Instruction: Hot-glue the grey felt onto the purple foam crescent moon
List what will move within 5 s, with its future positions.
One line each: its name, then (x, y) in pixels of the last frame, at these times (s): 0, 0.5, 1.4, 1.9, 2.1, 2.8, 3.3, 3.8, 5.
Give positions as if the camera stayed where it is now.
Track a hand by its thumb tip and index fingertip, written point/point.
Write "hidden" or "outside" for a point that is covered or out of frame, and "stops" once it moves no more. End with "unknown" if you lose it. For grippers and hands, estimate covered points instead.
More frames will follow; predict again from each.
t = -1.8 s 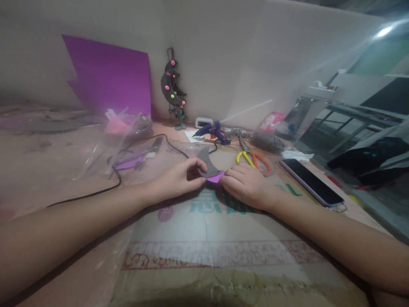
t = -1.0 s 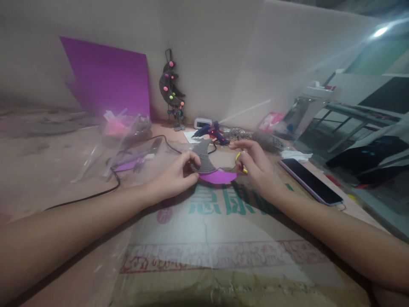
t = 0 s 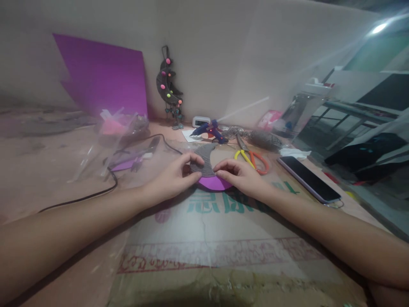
grey and purple crescent moon: (206, 169) (206, 170) (204, 162) (206, 166) (205, 166) (203, 161) (203, 161) (203, 162) (208, 162)
left hand: (201, 174)/(202, 166) (201, 175)/(203, 166) (204, 173)/(201, 145) (200, 169)/(202, 167) (196, 161)/(203, 162) (193, 155)/(192, 153) unknown
right hand: (216, 173)/(214, 173) (218, 171)/(215, 167) (219, 170)/(222, 177) (217, 173)/(220, 179) (217, 172)/(220, 179) (220, 170)/(221, 175) stops

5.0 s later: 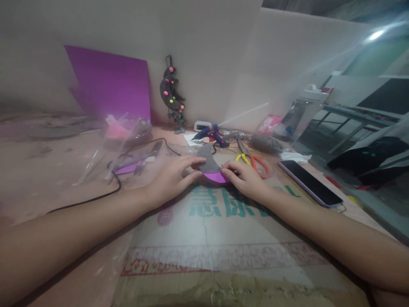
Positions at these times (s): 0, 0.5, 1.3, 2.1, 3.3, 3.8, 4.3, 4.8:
left hand: (201, 173)/(205, 161) (201, 174)/(207, 166) (198, 172)/(207, 164) (197, 164)/(196, 172) (199, 169)/(199, 152) (195, 168)/(201, 158) (194, 166)/(198, 156) (202, 176)/(204, 163)
right hand: (223, 171)/(224, 177) (223, 171)/(224, 177) (222, 170)/(224, 177) (221, 172)/(223, 177) (222, 174)/(222, 180) (227, 165)/(222, 164) (222, 172)/(224, 175) (221, 171)/(219, 174)

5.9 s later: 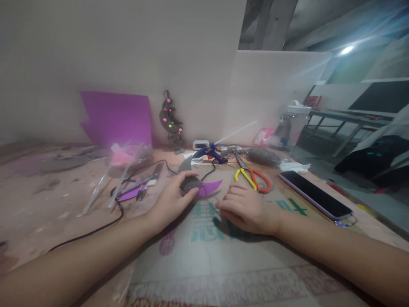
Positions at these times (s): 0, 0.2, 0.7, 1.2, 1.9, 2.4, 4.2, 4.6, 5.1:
blue hot glue gun: (209, 151) (209, 151) (209, 151) (209, 151) (210, 150) (234, 154) hidden (232, 190) (232, 190)
right hand: (222, 209)/(217, 209) (221, 202)/(218, 194) (232, 177)/(229, 169) (223, 161)/(223, 152) (212, 158)/(214, 151) (228, 160)/(227, 157) unknown

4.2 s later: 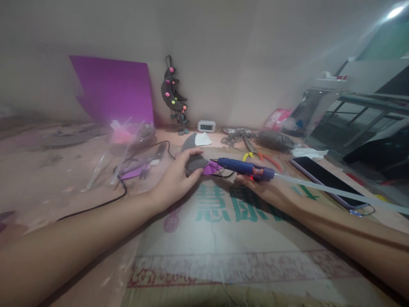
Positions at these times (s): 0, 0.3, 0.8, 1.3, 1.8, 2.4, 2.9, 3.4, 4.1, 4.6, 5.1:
blue hot glue gun: hidden (244, 172) (244, 173) (244, 173) (244, 172) (244, 172) (245, 171) (232, 147) (222, 129) (220, 133) (222, 132)

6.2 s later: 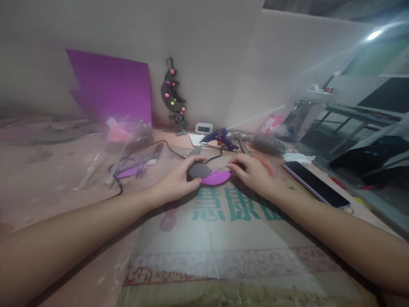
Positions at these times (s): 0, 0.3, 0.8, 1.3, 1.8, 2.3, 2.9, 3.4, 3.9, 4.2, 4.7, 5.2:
grey and purple crescent moon: (201, 171) (204, 176) (202, 172) (202, 170) (202, 162) (204, 167) (204, 168) (204, 169) (204, 169) (202, 164) stops
left hand: (198, 180)/(206, 160) (199, 184)/(210, 164) (198, 181)/(208, 160) (202, 179)/(206, 155) (206, 169)/(205, 160) (207, 173)/(210, 164) (207, 174)/(211, 167) (207, 175)/(213, 167) (209, 175)/(212, 170) (207, 169)/(206, 168) (198, 158)/(203, 167) (203, 166)/(205, 169)
right hand: (228, 165)/(229, 169) (229, 164)/(230, 168) (237, 156)/(232, 160) (220, 177)/(223, 184) (220, 180)/(221, 185) (223, 174)/(225, 175) (218, 181)/(217, 178) (218, 179)/(219, 186) (218, 177)/(218, 183) (229, 165)/(225, 175) (220, 178)/(225, 188) (218, 180)/(222, 187)

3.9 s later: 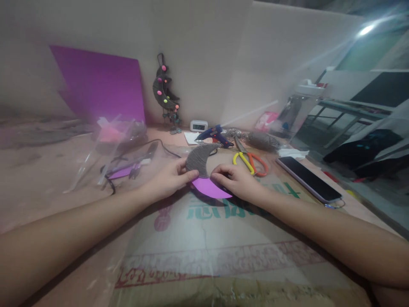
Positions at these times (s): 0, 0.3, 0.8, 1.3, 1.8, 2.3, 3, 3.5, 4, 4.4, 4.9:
yellow and orange scissors: (247, 158) (247, 158) (247, 158) (247, 158) (247, 158) (247, 158) (247, 158) (245, 159) (250, 159) (257, 164) (265, 160)
left hand: (202, 173)/(206, 168) (201, 167)/(200, 166) (191, 156)/(197, 165) (197, 164)/(199, 167) (189, 155)/(196, 165) (198, 167)/(200, 174) (194, 160)/(194, 171) (196, 160)/(194, 173) stops
right hand: (212, 175)/(212, 180) (222, 162)/(219, 173) (214, 176)/(219, 186) (213, 177)/(216, 185) (214, 176)/(218, 184) (214, 174)/(218, 183) (231, 160)/(230, 160) (247, 165)/(245, 155) (249, 164)/(249, 155) (252, 167)/(259, 164) (261, 163)/(256, 154)

